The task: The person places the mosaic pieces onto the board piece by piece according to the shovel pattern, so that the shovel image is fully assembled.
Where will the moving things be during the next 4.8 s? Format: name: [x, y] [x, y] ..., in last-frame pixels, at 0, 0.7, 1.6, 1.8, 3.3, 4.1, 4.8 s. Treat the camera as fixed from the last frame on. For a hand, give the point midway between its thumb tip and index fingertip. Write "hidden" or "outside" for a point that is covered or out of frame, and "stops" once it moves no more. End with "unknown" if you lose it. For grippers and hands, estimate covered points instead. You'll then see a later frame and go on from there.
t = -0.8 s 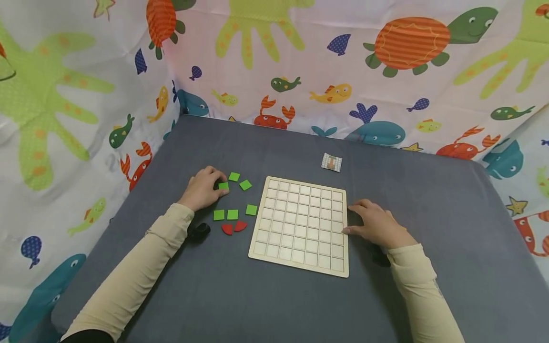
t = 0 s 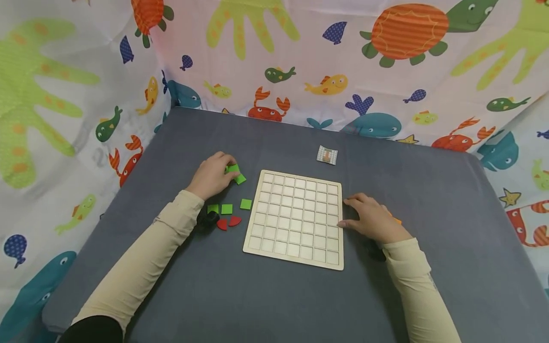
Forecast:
green square tile: [232, 169] [279, 168] [288, 179] stops
left hand: [242, 171] [286, 171] [295, 182] [295, 182] [294, 182] [285, 174] [247, 167]

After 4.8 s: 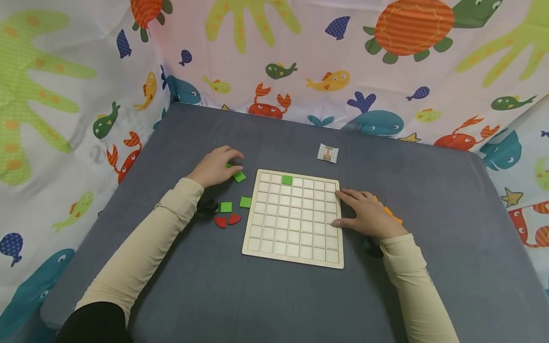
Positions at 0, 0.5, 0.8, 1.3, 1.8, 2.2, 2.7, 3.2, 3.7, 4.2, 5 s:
green square tile: [229, 167] [227, 168] [226, 169] [229, 167] [241, 163] [263, 161] [280, 167] [293, 173] [296, 178] stops
left hand: [246, 165] [239, 170] [234, 170] [236, 169] [247, 163] [268, 164] [286, 168] [299, 175] [303, 180] [304, 183] [306, 183]

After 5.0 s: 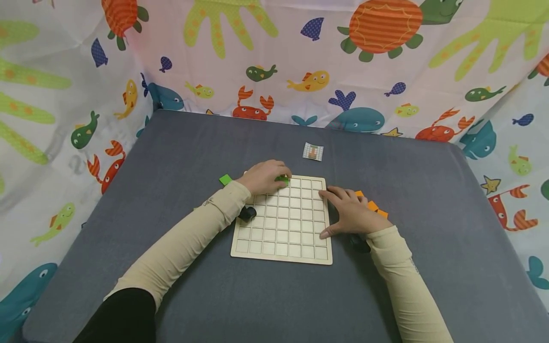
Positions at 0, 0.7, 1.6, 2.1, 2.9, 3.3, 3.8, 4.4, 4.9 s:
green square tile: [226, 179] [226, 179] [225, 178] [225, 177] [225, 179] [226, 179] [238, 169] [266, 168] [283, 174]
left hand: [291, 182] [292, 184] [258, 167] [238, 179] [233, 182] [234, 181] [245, 171] [273, 170] [290, 175]

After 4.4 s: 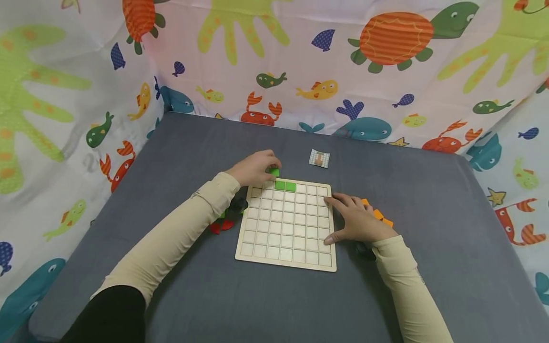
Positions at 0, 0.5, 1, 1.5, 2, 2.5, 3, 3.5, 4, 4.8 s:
green square tile: [274, 172] [290, 179] [301, 186] stops
left hand: [280, 175] [297, 181] [307, 188] [309, 192] [304, 190] [276, 183] [258, 199] stops
right hand: [326, 218] [326, 218] [326, 218] [327, 219] [326, 218] [326, 218] [325, 218] [327, 215] [359, 196] [358, 198]

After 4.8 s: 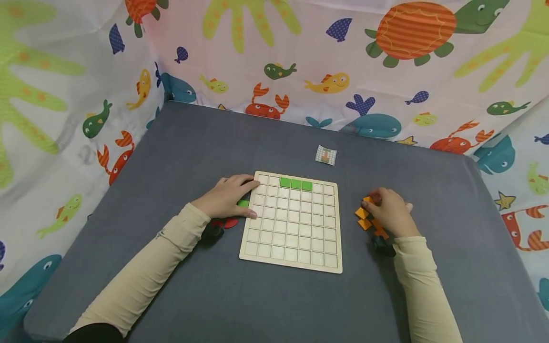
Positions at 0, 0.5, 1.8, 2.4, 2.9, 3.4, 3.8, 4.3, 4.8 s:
orange square tile: [367, 200] [342, 193] [298, 194] stops
right hand: [366, 198] [342, 193] [297, 196] [293, 196] [293, 197] [325, 194] [365, 202] [385, 209] [382, 212]

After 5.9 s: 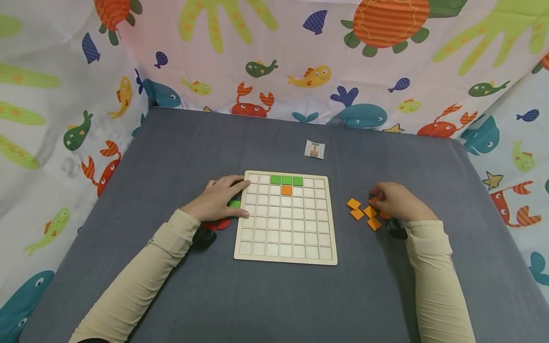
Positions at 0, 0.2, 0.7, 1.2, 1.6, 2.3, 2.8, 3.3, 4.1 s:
orange square tile: [374, 200] [374, 201] [372, 196] [348, 195] [318, 192] [289, 199] [285, 199] stops
right hand: [371, 200] [370, 200] [369, 197] [347, 197] [317, 196] [289, 204] [285, 204] [285, 204] [296, 200]

